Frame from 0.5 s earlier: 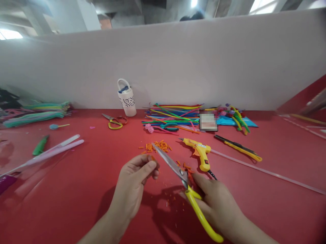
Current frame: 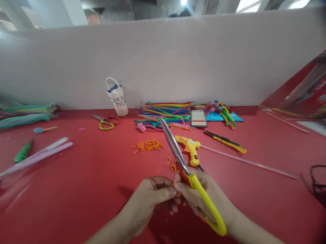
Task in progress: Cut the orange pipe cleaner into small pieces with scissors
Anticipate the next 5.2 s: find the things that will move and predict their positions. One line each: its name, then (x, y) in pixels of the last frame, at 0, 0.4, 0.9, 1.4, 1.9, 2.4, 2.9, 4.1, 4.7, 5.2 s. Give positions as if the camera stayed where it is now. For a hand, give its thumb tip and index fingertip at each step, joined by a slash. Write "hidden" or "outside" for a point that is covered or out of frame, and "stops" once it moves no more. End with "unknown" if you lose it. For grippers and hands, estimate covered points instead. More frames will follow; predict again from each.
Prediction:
large scissors with yellow and red handles: (185, 171) (183, 176) (170, 179) (169, 180) (170, 180) (186, 169) (187, 166) (187, 165) (171, 178) (167, 181)
short orange pipe cleaner piece: (175, 188) (165, 176) (136, 156) (135, 156) (134, 155) (162, 175) (173, 185) (169, 179) (138, 154) (134, 155)
left hand: (177, 190)/(180, 194) (167, 180)/(164, 180) (142, 161)/(142, 161) (141, 161)/(142, 161) (141, 161)/(142, 161) (164, 180)/(161, 179) (169, 190)/(170, 192) (168, 183)/(165, 186) (139, 161)/(139, 161) (135, 161)/(138, 162)
right hand: (174, 184)/(177, 188) (173, 185)/(186, 187) (171, 190)/(181, 191) (170, 191)/(179, 191) (173, 191)/(181, 193) (175, 179)/(174, 180) (176, 179)/(181, 186) (177, 177)/(181, 180) (171, 191)/(179, 189) (167, 193)/(176, 190)

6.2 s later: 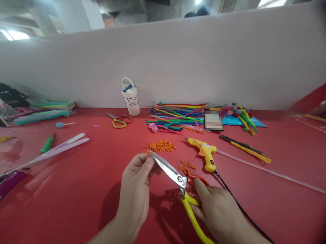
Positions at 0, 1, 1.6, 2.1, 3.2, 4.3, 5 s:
large scissors with yellow and red handles: (182, 184) (204, 154) (210, 152) (200, 164) (193, 179) (186, 184) (186, 186)
short orange pipe cleaner piece: (150, 154) (197, 166) hidden hidden hidden hidden hidden
short orange pipe cleaner piece: hidden hidden (148, 152) (168, 166) (167, 165) (156, 157) (155, 157)
left hand: (153, 159)/(155, 161) (179, 178)/(178, 191) (145, 152)/(147, 153) (168, 167)/(169, 170) (170, 169)/(167, 171) (157, 161)/(158, 162) (158, 161)/(158, 161)
right hand: (187, 195)/(194, 196) (202, 164)/(205, 167) (204, 161)/(208, 167) (194, 173)/(201, 179) (190, 194)/(202, 192) (188, 200)/(196, 191) (187, 200)/(195, 193)

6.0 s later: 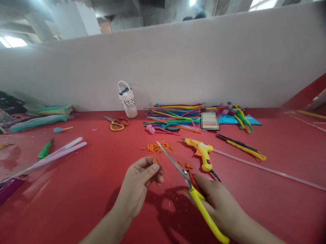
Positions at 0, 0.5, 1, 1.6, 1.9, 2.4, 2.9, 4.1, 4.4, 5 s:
large scissors with yellow and red handles: (188, 182) (197, 170) (194, 178) (183, 183) (182, 184) (182, 184) (182, 184) (198, 183) (189, 181) (184, 186)
short orange pipe cleaner piece: (156, 161) (188, 196) (188, 197) (152, 158) (151, 158) (150, 157) (150, 158) (190, 196) (166, 170) (152, 159)
left hand: (159, 166)/(159, 168) (188, 198)/(187, 204) (191, 202)/(188, 201) (155, 163)/(154, 165) (153, 163)/(153, 166) (153, 163)/(152, 166) (153, 162)/(153, 165) (193, 202)/(188, 204) (169, 174)/(167, 175) (155, 164)/(156, 166)
right hand: (186, 191)/(197, 198) (188, 185)/(187, 190) (184, 191)/(194, 195) (184, 197)/(194, 197) (184, 198)/(195, 198) (183, 198)/(193, 195) (183, 198)/(194, 196) (188, 195)/(198, 199) (186, 201)/(200, 196) (187, 201)/(194, 199)

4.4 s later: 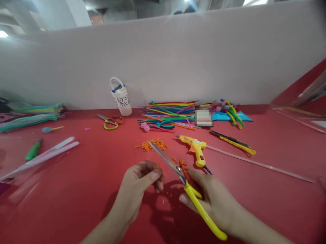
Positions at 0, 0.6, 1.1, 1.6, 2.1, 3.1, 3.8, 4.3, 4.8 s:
large scissors with yellow and red handles: (182, 178) (178, 182) (177, 182) (177, 183) (193, 176) (184, 178) (177, 180) stops
short orange pipe cleaner piece: (159, 167) (145, 157) (144, 158) (144, 157) (161, 169) (161, 169) (145, 157) stops
left hand: (161, 172)/(159, 173) (147, 162)/(149, 164) (146, 161)/(148, 166) (148, 162)/(148, 164) (162, 173)/(162, 176) (164, 174)/(162, 176) (148, 162)/(149, 164) stops
right hand: (178, 197)/(192, 192) (180, 198)/(187, 195) (178, 196)/(188, 196) (177, 196)/(189, 197) (181, 183)/(188, 191) (180, 193)/(195, 191) (179, 196)/(189, 192) (178, 196)/(189, 192) (179, 193)/(191, 195)

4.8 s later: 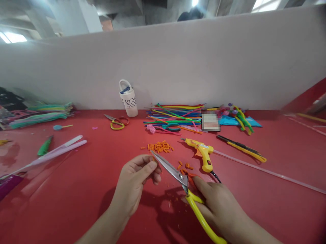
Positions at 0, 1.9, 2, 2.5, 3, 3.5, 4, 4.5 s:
large scissors with yellow and red handles: (184, 182) (180, 180) (190, 168) (198, 150) (186, 158) (194, 157) (195, 157) (197, 154)
left hand: (156, 163)/(157, 166) (178, 194)/(176, 203) (176, 188)/(171, 201) (163, 172)/(162, 177) (154, 169)/(158, 172) (150, 151)/(153, 153) (159, 150)/(163, 150) (170, 146)/(170, 144)
right hand: (186, 197)/(199, 200) (189, 196)/(196, 196) (195, 183)/(199, 184) (202, 162)/(201, 163) (188, 167)/(197, 167) (195, 165)/(204, 167) (198, 165)/(205, 166) (201, 164)/(208, 165)

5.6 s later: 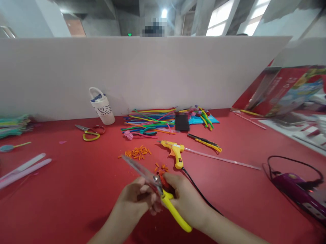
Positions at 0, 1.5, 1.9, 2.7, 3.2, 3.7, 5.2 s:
large scissors with yellow and red handles: hidden (163, 182) (164, 187) (164, 191) (163, 191) (164, 192) (169, 184)
short orange pipe cleaner piece: hidden (134, 169) (128, 169) (127, 169) (127, 169) (128, 170) (162, 197)
left hand: (157, 196)/(155, 196) (136, 173)/(136, 173) (130, 172)/(131, 173) (131, 175)/(129, 172) (131, 175)/(130, 174) (131, 174)/(130, 175) (161, 204)/(159, 202)

